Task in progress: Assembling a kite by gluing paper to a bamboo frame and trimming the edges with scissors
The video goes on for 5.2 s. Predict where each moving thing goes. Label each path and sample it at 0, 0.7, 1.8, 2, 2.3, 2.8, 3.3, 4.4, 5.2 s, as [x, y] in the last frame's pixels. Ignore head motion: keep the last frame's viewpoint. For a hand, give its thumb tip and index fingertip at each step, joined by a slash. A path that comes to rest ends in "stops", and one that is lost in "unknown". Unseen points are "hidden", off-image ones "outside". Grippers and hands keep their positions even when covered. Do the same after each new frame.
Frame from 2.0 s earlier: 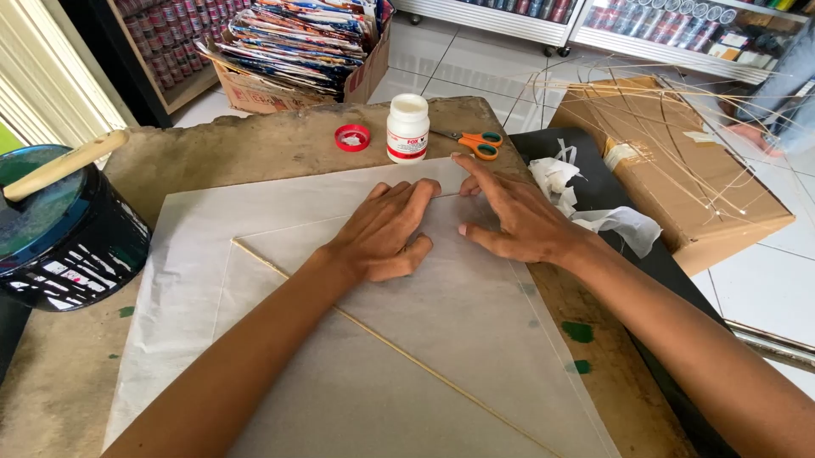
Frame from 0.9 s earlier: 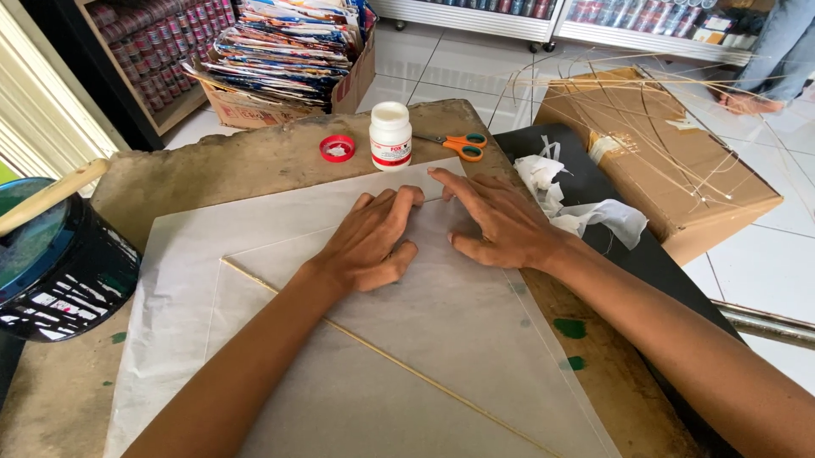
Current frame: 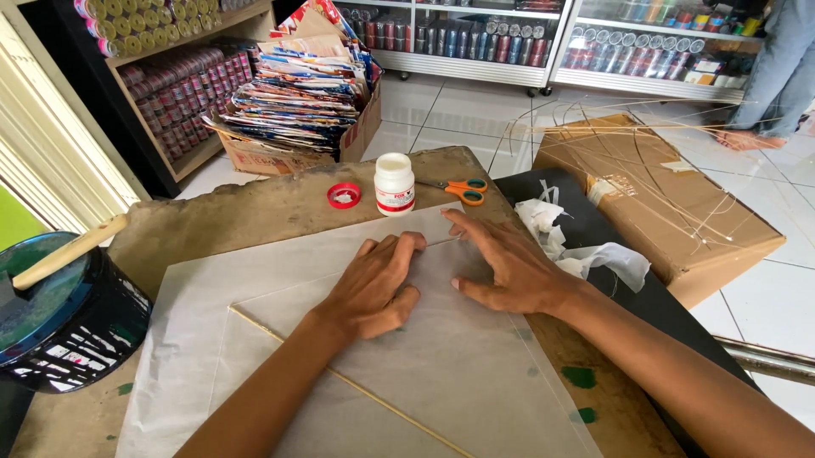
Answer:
white paper kite with bamboo frame: [369, 356] [365, 352] [368, 363] [370, 365] [369, 365] [372, 361] [368, 351] [365, 343] [363, 330]
left hand: [405, 290]/[423, 257] [391, 281]/[411, 239] [347, 288]/[363, 262] [346, 290]/[363, 264] [345, 291]/[361, 267] [347, 293]/[362, 268] [344, 294]/[364, 273] [384, 247]/[394, 220] [399, 175]/[402, 177]
right hand: [460, 285]/[445, 213] [459, 283]/[443, 212] [456, 253]/[432, 198] [443, 256]/[419, 203] [437, 249]/[415, 201] [459, 226]/[440, 185] [446, 212]/[429, 172] [471, 183]/[459, 133] [465, 185]/[483, 120]

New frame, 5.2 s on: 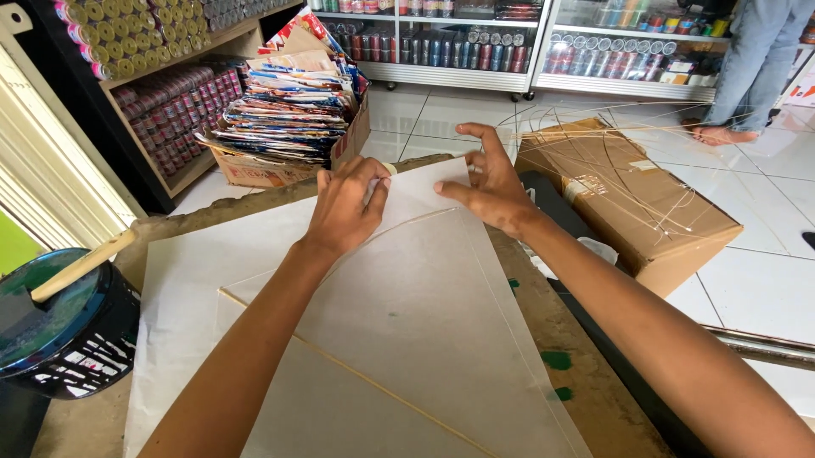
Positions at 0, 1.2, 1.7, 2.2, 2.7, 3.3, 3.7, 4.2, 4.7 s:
white paper kite with bamboo frame: [357, 328] [362, 320] [410, 347] [399, 349] [395, 352] [397, 347] [399, 347] [374, 359] [346, 357]
left hand: [384, 184]/[387, 185] [382, 171]/[383, 166] [384, 207]/[396, 187] [389, 212]/[396, 186] [294, 234]/[314, 198] [286, 218]/[301, 183] [298, 214]/[305, 181] [238, 337]/[246, 329] [179, 406]/[190, 401]
right hand: [445, 191]/[459, 130] [443, 179]/[464, 125] [492, 206]/[511, 155] [426, 223]/[409, 159] [439, 229]/[421, 167] [410, 232]/[399, 172] [428, 241]/[412, 185] [316, 301]/[302, 279] [201, 406]/[192, 394]

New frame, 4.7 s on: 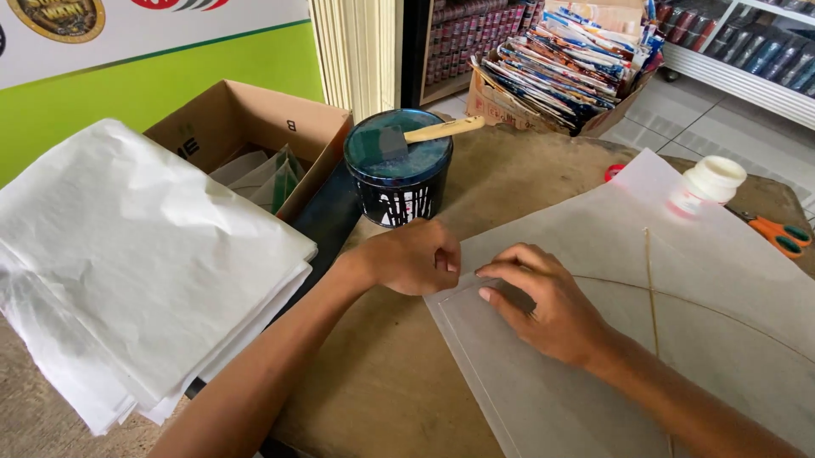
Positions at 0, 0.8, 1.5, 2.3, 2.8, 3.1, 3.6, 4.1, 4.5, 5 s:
left hand: [464, 280]/[461, 281] [453, 291]/[459, 290] [468, 290]/[471, 287] [456, 289]/[468, 289] [454, 291]/[462, 286] [457, 292]/[464, 289] [454, 298]/[459, 283] [444, 320]/[454, 286] [447, 316]/[456, 286] [445, 311]/[453, 287]
right hand: [484, 291]/[478, 277] [480, 297]/[472, 287] [486, 301]/[484, 287] [483, 302]/[478, 295] [482, 302]/[471, 288] [483, 301]/[470, 285] [494, 301]/[468, 280] [491, 305]/[467, 282] [490, 310]/[456, 281] [491, 310]/[458, 286]

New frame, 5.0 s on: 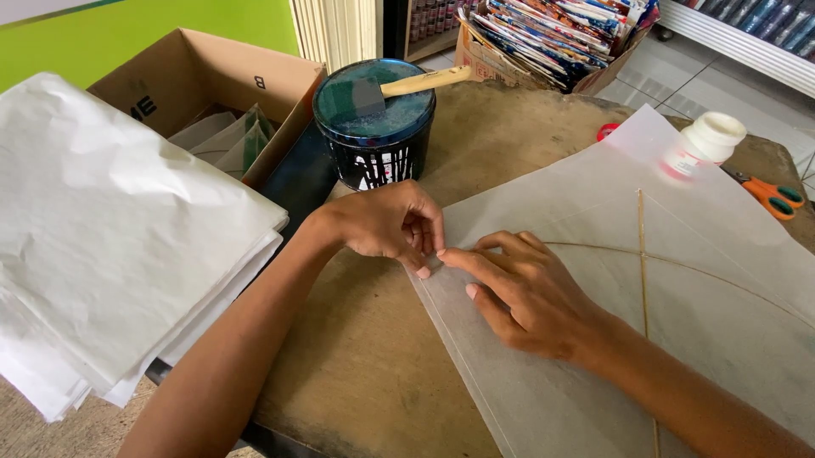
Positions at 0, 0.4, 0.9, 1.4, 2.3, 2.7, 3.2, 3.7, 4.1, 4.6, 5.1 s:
white paper kite with bamboo frame: [639, 312] [642, 313] [645, 313] [647, 314] [652, 316] [651, 318] [659, 324] [665, 330] [663, 331] [658, 338] [658, 338]
left hand: [429, 282]/[438, 257] [437, 276]/[441, 258] [440, 272]/[440, 257] [447, 265]/[447, 256] [449, 262]/[445, 250] [455, 262]/[442, 251] [446, 263]/[441, 254] [471, 259]/[494, 258] [472, 264]/[494, 262] [604, 277]/[607, 242] [685, 345]/[667, 220]
right hand: [478, 281]/[443, 256] [480, 282]/[443, 256] [495, 274]/[462, 245] [507, 272]/[474, 239] [515, 274]/[479, 236] [519, 274]/[486, 239] [528, 277]/[496, 240] [567, 274]/[529, 232] [583, 274]/[547, 227] [673, 300]/[673, 235] [660, 305]/[673, 232]

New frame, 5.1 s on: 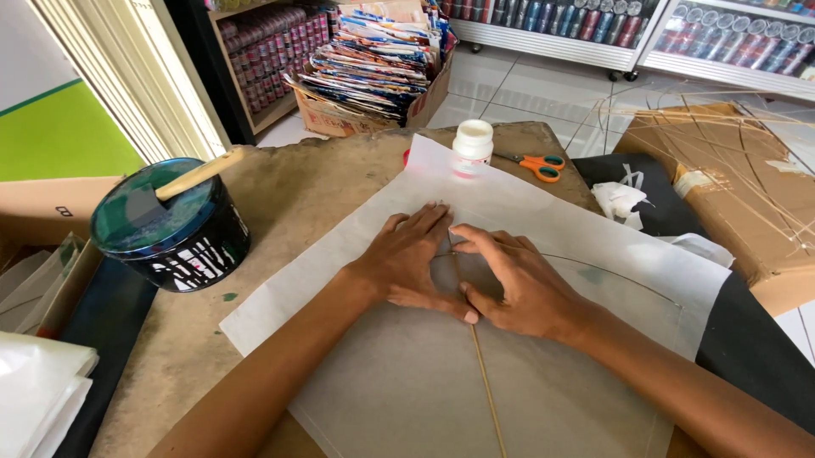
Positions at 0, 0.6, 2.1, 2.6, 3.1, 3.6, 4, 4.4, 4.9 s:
white paper kite with bamboo frame: [471, 321] [469, 319] [455, 319] [453, 323] [452, 323] [453, 321] [451, 320] [451, 321] [458, 327]
left hand: [480, 322]/[452, 218] [479, 323]/[449, 219] [467, 334]/[429, 232] [469, 325]/[435, 232] [470, 309]/[432, 213] [463, 296]/[444, 197] [456, 262]/[442, 189] [440, 261]/[438, 200] [423, 265]/[435, 214]
right hand: [465, 292]/[452, 229] [464, 289]/[451, 227] [494, 259]/[480, 211] [487, 277]/[464, 227] [486, 275]/[461, 229] [488, 273]/[467, 224] [499, 266]/[480, 222] [501, 269]/[479, 225] [504, 274]/[479, 226]

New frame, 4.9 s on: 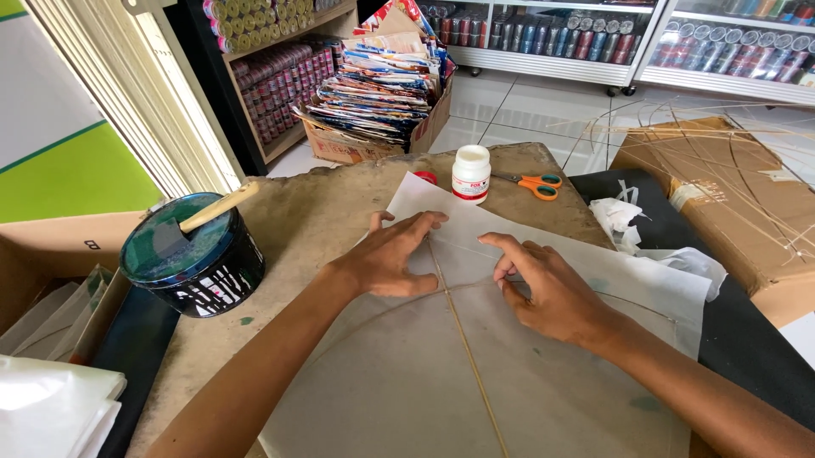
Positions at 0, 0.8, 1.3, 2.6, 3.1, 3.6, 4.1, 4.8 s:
white paper kite with bamboo frame: [465, 341] [472, 361] [483, 355] [469, 358] [466, 354] [461, 352] [459, 356] [468, 358]
left hand: [429, 283]/[439, 234] [391, 309]/[389, 283] [401, 270]/[408, 245] [428, 294]/[416, 279] [423, 298]/[424, 288] [413, 288]/[418, 276] [416, 288]/[421, 276] [471, 250]/[490, 228]
right hand: [506, 288]/[481, 243] [470, 285]/[435, 247] [530, 272]/[499, 224] [478, 266]/[452, 233] [507, 273]/[482, 238] [518, 271]/[493, 235] [520, 275]/[496, 239] [538, 261]/[525, 207]

